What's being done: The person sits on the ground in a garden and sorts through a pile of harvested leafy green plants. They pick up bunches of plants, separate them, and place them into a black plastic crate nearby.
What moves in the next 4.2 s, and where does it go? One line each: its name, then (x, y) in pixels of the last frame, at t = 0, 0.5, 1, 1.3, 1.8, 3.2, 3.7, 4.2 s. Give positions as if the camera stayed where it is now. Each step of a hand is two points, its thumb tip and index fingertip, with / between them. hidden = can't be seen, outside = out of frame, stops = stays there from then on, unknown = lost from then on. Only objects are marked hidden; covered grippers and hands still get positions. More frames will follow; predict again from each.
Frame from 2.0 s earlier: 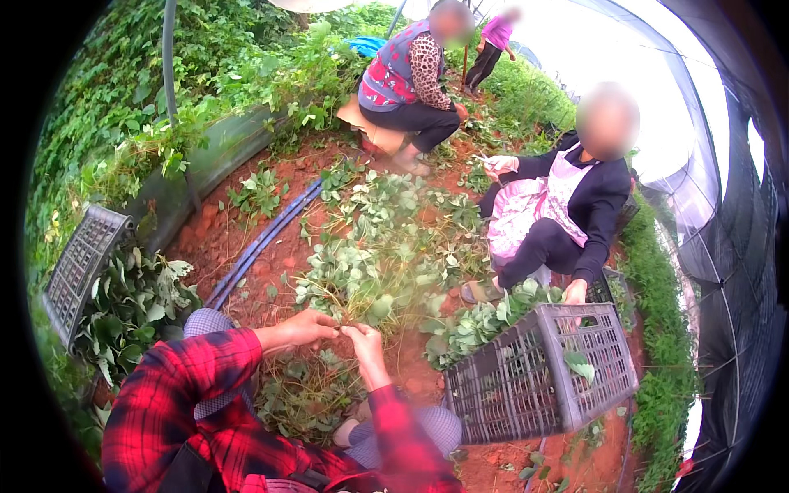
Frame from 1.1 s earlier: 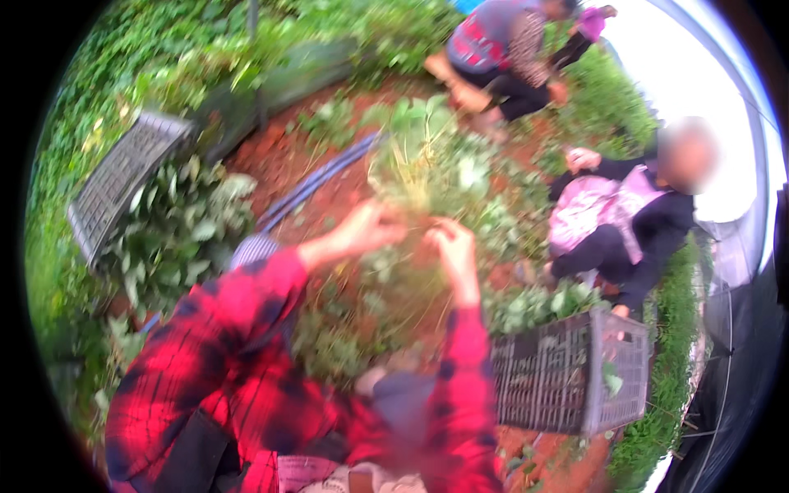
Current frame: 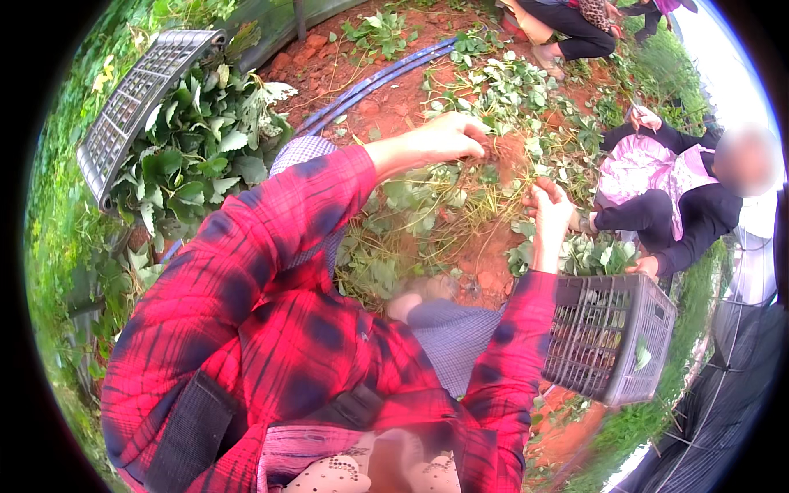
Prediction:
bunch of leafy seedlings with roots: (462, 176) (456, 189) (444, 184) (437, 180) (439, 184) (439, 178) (417, 162) (416, 159)
left hand: (482, 155)/(485, 146) (465, 183)/(464, 177) (471, 153)/(474, 151) (469, 143)/(475, 151) (479, 150)/(480, 162) (477, 160)/(471, 140) (469, 117)/(465, 117) (454, 123)/(447, 122)
right hand: (534, 187)/(541, 178) (482, 190)/(476, 177) (513, 220)/(509, 223) (500, 184)/(520, 167) (536, 181)/(532, 178) (481, 208)/(492, 193) (490, 175)/(493, 168) (455, 148)/(461, 146)

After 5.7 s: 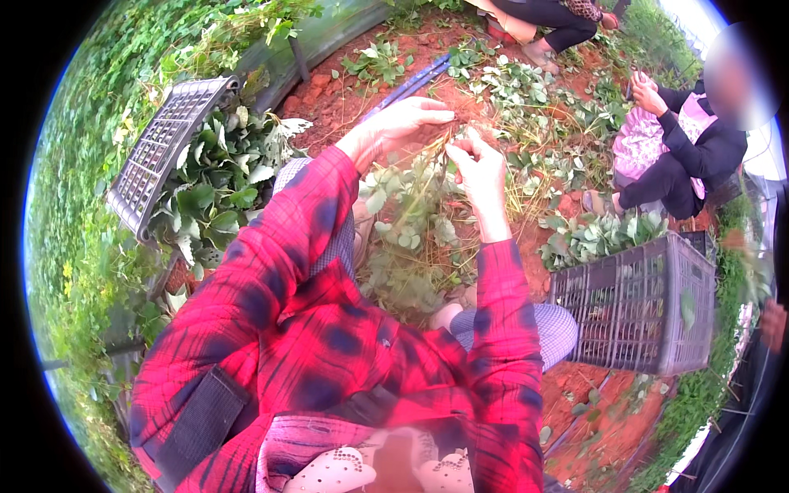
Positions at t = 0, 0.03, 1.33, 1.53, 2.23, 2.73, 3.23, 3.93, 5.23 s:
bunch of leafy seedlings with roots: (429, 166) (429, 167) (408, 143) (398, 139) (414, 145) (410, 139) (423, 147) (438, 164) (420, 119)
left hand: (454, 119)/(454, 121) (454, 119)/(454, 121) (433, 89)/(428, 90) (428, 87)/(427, 92) (445, 108)/(439, 101) (439, 98)/(430, 97) (449, 109)/(439, 108) (461, 125)/(453, 106) (421, 65)/(407, 56)
right hand: (452, 148)/(454, 150) (453, 147)/(455, 150) (478, 170)/(471, 170) (453, 141)/(446, 136) (460, 121)/(462, 118) (442, 127)/(437, 124) (441, 136)/(445, 131) (460, 151)/(460, 146) (478, 188)/(473, 190)

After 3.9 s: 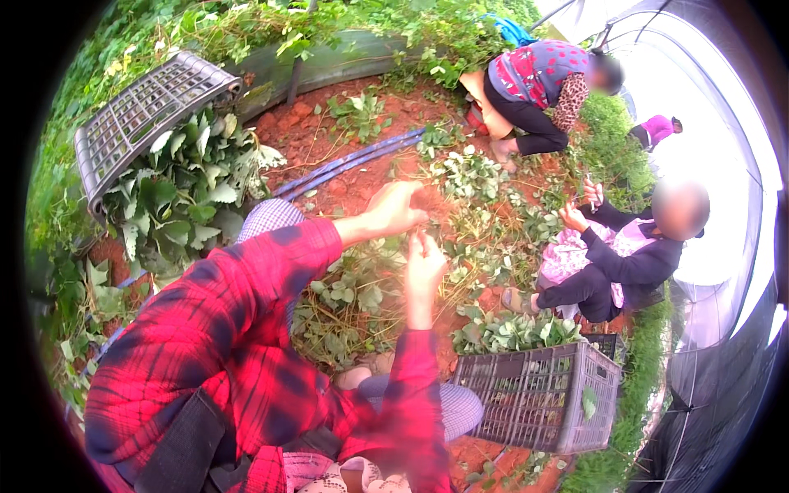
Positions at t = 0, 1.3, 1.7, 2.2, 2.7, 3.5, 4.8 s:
bunch of leafy seedlings with roots: (392, 244) (387, 195) (381, 197) (392, 219) (391, 223) (385, 221) (395, 187)
left hand: (424, 215)/(423, 194) (410, 146)/(400, 130) (413, 152)/(411, 143) (431, 190)/(431, 184) (424, 196)/(421, 188) (415, 179)/(412, 182) (412, 131)/(411, 135)
right hand: (416, 239)/(417, 233) (420, 275)/(414, 275) (456, 268)/(452, 263) (416, 211)/(410, 211) (409, 210)/(410, 211) (425, 213)/(417, 208) (382, 224)/(393, 220)

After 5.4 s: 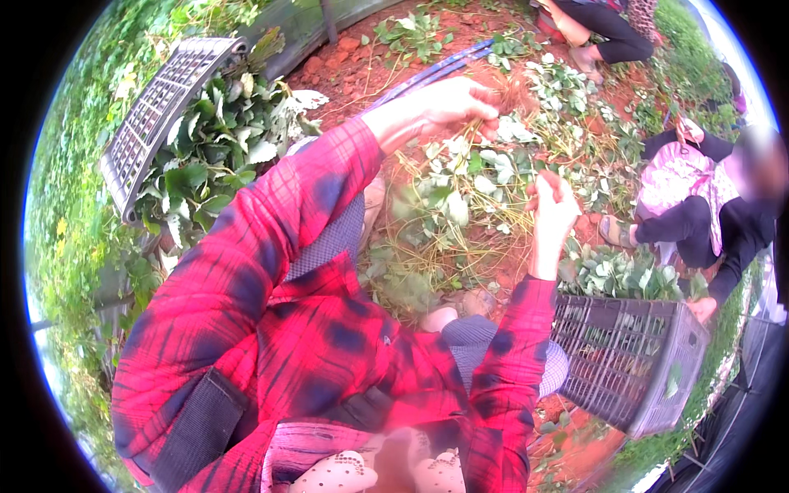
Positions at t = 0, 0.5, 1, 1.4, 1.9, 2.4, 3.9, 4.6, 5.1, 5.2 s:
bunch of leafy seedlings with roots: (466, 145) (477, 180) (462, 171) (453, 176) (449, 196) (441, 193) (420, 129) (459, 199) (452, 198) (453, 201)
left hand: (496, 113)/(496, 106) (512, 173)/(525, 158) (495, 102)/(506, 117) (495, 112)/(510, 132) (500, 140)/(509, 171) (503, 176)/(500, 179) (442, 41)/(440, 44) (489, 193)/(492, 187) (499, 189)/(491, 196) (499, 189)/(491, 195)
right hand: (537, 182)/(537, 175) (524, 155)/(527, 146) (521, 217)/(520, 217) (536, 193)/(535, 188) (525, 156)/(525, 150) (509, 173)/(506, 167) (448, 276)/(451, 274) (497, 225)/(489, 227) (525, 226)/(511, 222) (519, 220)/(509, 217)

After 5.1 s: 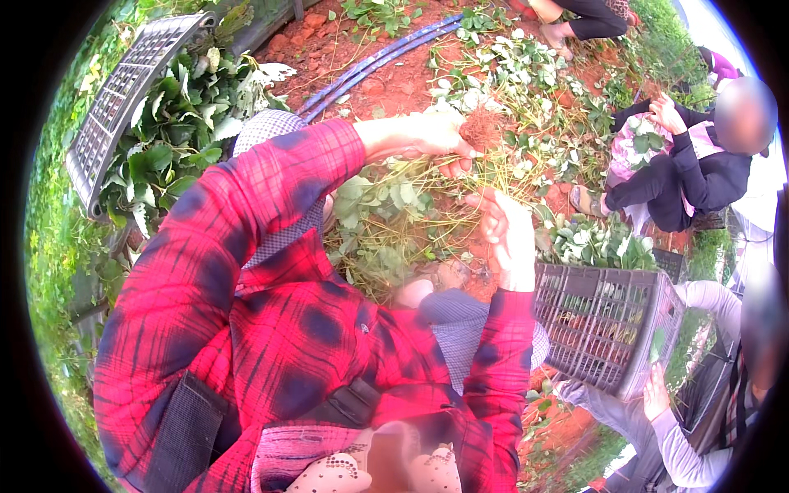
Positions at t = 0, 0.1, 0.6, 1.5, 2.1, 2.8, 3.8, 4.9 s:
bunch of leafy seedlings with roots: (425, 166) (426, 169) (430, 162) (417, 108) (396, 99) (418, 106) (448, 184) (402, 122)
left hand: (474, 156)/(466, 163) (474, 156)/(466, 162) (475, 156)/(481, 147) (469, 91)/(471, 84) (457, 71)/(458, 74) (471, 88)/(470, 91) (495, 193)/(496, 189) (469, 101)/(464, 103)
right hand: (502, 192)/(487, 190) (495, 187)/(485, 184) (484, 172)/(478, 171) (457, 204)/(457, 203) (496, 173)/(491, 173) (488, 161)/(487, 160) (515, 215)/(516, 203) (520, 375)/(520, 377)

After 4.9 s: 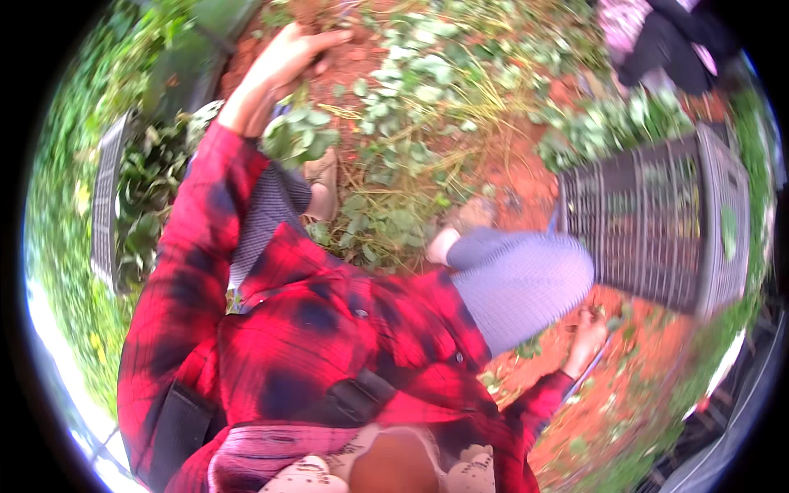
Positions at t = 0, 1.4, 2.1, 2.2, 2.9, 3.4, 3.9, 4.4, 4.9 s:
bunch of leafy seedlings with roots: (302, 92) (383, 98) (344, 94) (343, 95) (316, 88) (296, 92) (285, 80) (353, 95) (356, 100)
left hand: (350, 35)/(357, 39) (421, 82)/(436, 66) (391, 39)/(399, 49) (395, 46)/(401, 56) (345, 24)/(365, 31) (311, 9)/(321, 19) (327, 25)/(335, 38) (398, 69)/(388, 87) (392, 63)/(404, 68)
right hand: (585, 306)/(588, 307) (461, 89)/(444, 109) (484, 95)/(489, 99) (465, 55)/(461, 53) (587, 313)/(581, 311) (603, 146)/(602, 138) (428, 117)/(432, 115) (427, 60)/(417, 78) (429, 87)/(425, 90)

